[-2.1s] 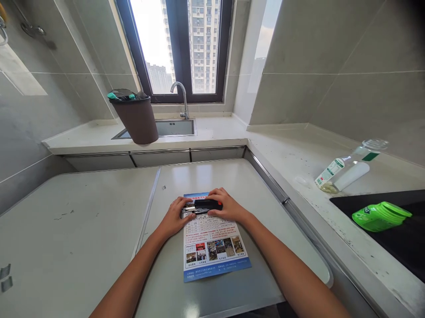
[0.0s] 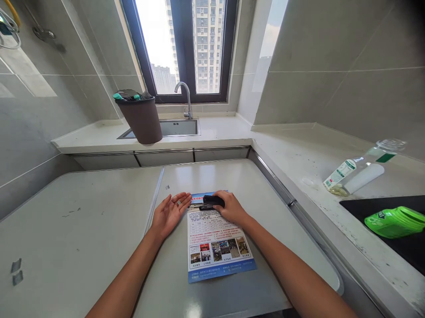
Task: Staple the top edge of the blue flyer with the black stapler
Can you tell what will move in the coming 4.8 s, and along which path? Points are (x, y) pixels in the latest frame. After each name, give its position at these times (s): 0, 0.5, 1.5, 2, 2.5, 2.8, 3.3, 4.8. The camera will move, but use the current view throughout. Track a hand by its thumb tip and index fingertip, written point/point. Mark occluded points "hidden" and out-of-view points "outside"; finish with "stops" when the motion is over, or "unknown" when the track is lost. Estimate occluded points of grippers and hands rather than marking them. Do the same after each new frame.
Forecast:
small strip of staples: (178, 205) hidden hidden hidden (249, 189) (245, 184) (243, 186) hidden
left hand: (173, 195)/(183, 192) (176, 199)/(200, 199) (170, 197)/(177, 195) (173, 198)/(179, 198) (172, 197)/(178, 198) (170, 195)/(174, 196) (170, 198)/(168, 195) (187, 198)/(189, 197)
right hand: (215, 206)/(212, 199) (204, 212)/(199, 210) (248, 182)/(246, 183) (249, 184)/(247, 186) (253, 181)/(249, 183) (250, 181)/(247, 182) (245, 182)/(242, 182) (243, 183)/(240, 183)

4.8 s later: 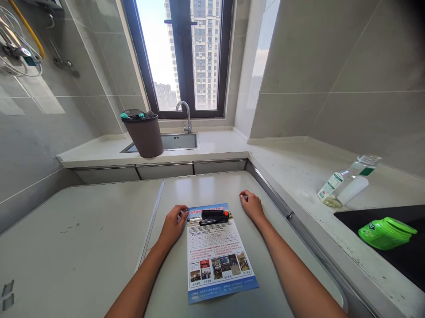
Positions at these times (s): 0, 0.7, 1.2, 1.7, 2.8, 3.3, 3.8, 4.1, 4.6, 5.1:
black stapler: (214, 216) (214, 216) (213, 216) (213, 216) (214, 217) (208, 220) (212, 215) (237, 195) (232, 199) (231, 205)
blue flyer: (218, 252) (218, 252) (218, 252) (218, 252) (218, 252) (218, 252) (218, 252) (218, 250) (210, 253) (207, 245)
left hand: (188, 212)/(189, 210) (190, 215)/(192, 214) (193, 218)/(193, 215) (194, 216)/(194, 212) (193, 224)/(197, 222) (194, 222)/(195, 219) (197, 222)/(197, 214) (196, 221)/(198, 213) (187, 215)/(192, 212) (184, 212)/(188, 209)
right hand: (242, 196)/(240, 196) (238, 194)/(237, 195) (216, 215)/(213, 212) (217, 214)/(214, 211) (217, 220)/(215, 213) (210, 223)/(209, 215) (213, 219)/(214, 210) (236, 196)/(239, 193) (233, 201)/(232, 194) (231, 207)/(227, 199)

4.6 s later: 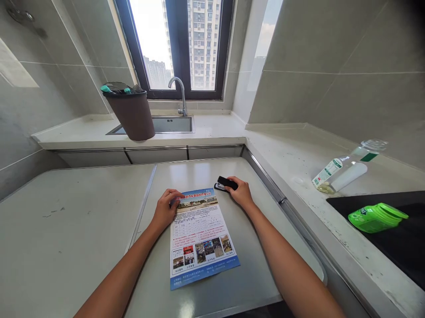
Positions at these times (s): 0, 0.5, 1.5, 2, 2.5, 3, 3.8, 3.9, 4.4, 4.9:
black stapler: (226, 185) (224, 191) (220, 191) (219, 191) (219, 191) (219, 191) (220, 192) (220, 192) (222, 187) (224, 184)
blue flyer: (201, 236) (198, 229) stops
right hand: (226, 186)/(226, 180) (224, 192)/(220, 185) (221, 192)/(212, 186) (221, 192)/(212, 186) (222, 192)/(212, 186) (222, 192)/(212, 187) (225, 195)/(210, 189) (225, 195)/(209, 190) (228, 189)/(220, 178) (230, 189)/(227, 182)

